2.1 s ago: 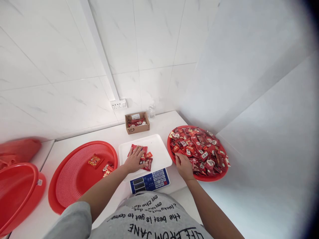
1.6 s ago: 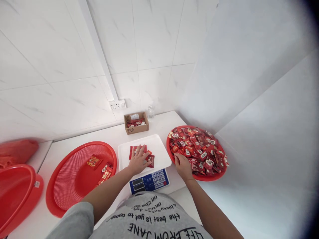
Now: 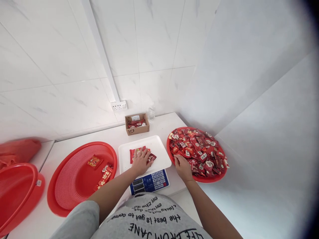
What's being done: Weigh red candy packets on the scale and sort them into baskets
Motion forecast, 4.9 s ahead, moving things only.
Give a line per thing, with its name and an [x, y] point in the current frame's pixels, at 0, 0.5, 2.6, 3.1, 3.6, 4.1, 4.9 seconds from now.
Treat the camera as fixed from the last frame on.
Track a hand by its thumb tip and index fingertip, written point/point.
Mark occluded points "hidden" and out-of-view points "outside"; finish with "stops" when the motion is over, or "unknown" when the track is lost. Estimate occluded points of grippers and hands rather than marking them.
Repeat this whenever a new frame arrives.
large red perforated basket: [83, 178] [84, 176] hidden hidden hidden [20, 185] [20, 185]
large red perforated basket: [13, 197] [13, 197] [13, 197] [13, 197] [13, 197] [83, 159] [88, 164]
left hand: [153, 161]/[151, 151] [115, 165]/[111, 158] unknown

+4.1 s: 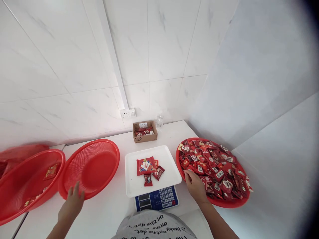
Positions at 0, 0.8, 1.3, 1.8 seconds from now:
large red packet with colorful print: [146, 165] [149, 164] [142, 156] [112, 162]
left hand: [84, 196]/[87, 189] [153, 177]/[148, 159] [144, 160]/[139, 152] [140, 169]/[136, 159]

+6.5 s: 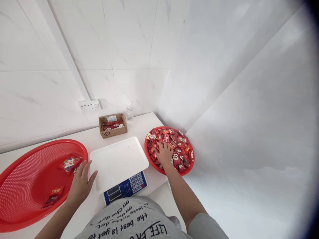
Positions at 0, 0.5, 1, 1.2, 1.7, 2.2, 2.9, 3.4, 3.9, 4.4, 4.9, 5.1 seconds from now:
dark red packet with gold pattern: hidden hidden hidden [131, 164] [128, 161] [127, 161] [130, 158] [127, 157] [124, 156] hidden hidden hidden
left hand: [95, 171]/[91, 161] [100, 170]/[96, 160] [112, 169]/[112, 162] [121, 164]/[120, 156] [118, 171]/[117, 160] [117, 168]/[115, 159] [122, 174]/[122, 165] [120, 173]/[124, 165] [123, 173]/[127, 164] [121, 175]/[123, 167] [115, 175]/[116, 165] [113, 176]/[115, 166]
right hand: [156, 148]/[158, 143] [166, 142]/[167, 140] [157, 141]/[156, 141] [130, 151]/[129, 150] [132, 156]/[131, 147] [129, 168]/[126, 157] [129, 165]/[129, 156] [136, 161]/[132, 158] [130, 161]/[129, 154] [159, 153]/[158, 149] [177, 141]/[178, 138] [176, 140]/[177, 137]

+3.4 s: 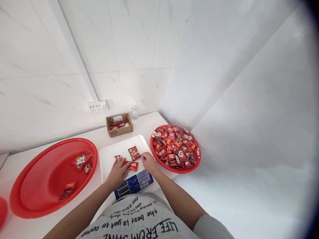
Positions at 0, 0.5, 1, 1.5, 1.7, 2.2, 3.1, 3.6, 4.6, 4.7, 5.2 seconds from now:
dark red packet with gold pattern: [134, 153] [131, 153] hidden hidden hidden hidden [176, 147] stops
maroon candy packet: hidden hidden hidden hidden hidden [182, 134] [130, 155] stops
red packet with white label: hidden hidden hidden hidden hidden hidden hidden hidden [181, 159] [180, 160] [149, 163]
left hand: [128, 169]/[131, 162] [131, 169]/[134, 161] [129, 170]/[130, 163] [123, 171]/[123, 161] [122, 172]/[122, 163] [122, 174]/[122, 164] [120, 170]/[123, 164] [124, 171]/[125, 162] [120, 176]/[120, 168] stops
right hand: [143, 158]/[138, 155] [137, 157]/[136, 151] [165, 149]/[164, 146] [183, 138]/[183, 135] [181, 137]/[182, 134] [179, 136]/[179, 133] [135, 170]/[130, 167] [166, 159]/[163, 155] [182, 158]/[181, 158] [182, 157]/[182, 157] [153, 160]/[151, 159]

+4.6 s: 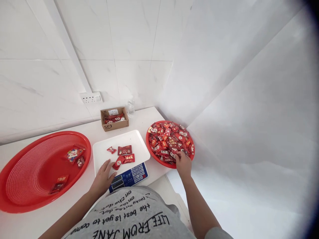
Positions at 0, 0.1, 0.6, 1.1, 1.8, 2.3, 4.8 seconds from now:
red packet with white label: [175, 155] [174, 155] [144, 158] [119, 157] [117, 155] hidden [110, 156]
left hand: [114, 171]/[114, 163] [114, 171]/[114, 163] [114, 172]/[115, 163] [116, 170]/[115, 158] [119, 168]/[118, 152] [127, 161]/[121, 146] [18, 183]/[19, 186]
right hand: [176, 154]/[176, 154] [176, 153]/[176, 153] [148, 155]/[146, 155] [149, 152]/[147, 147] [154, 153]/[151, 150] stops

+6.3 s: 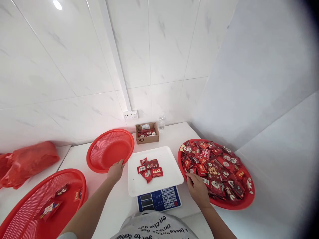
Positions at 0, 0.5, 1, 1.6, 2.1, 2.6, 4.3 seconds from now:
maroon candy packet: [152, 164] [152, 164] [152, 164] [152, 164] [152, 164] [155, 163] [118, 151]
red packet with white label: [142, 169] [143, 167] hidden hidden [115, 163] stops
left hand: [123, 163]/[123, 160] [145, 169]/[143, 158] [154, 175]/[151, 161] [137, 150]/[138, 150] [142, 156]/[140, 149] [154, 169]/[159, 167] [107, 172]/[104, 161]

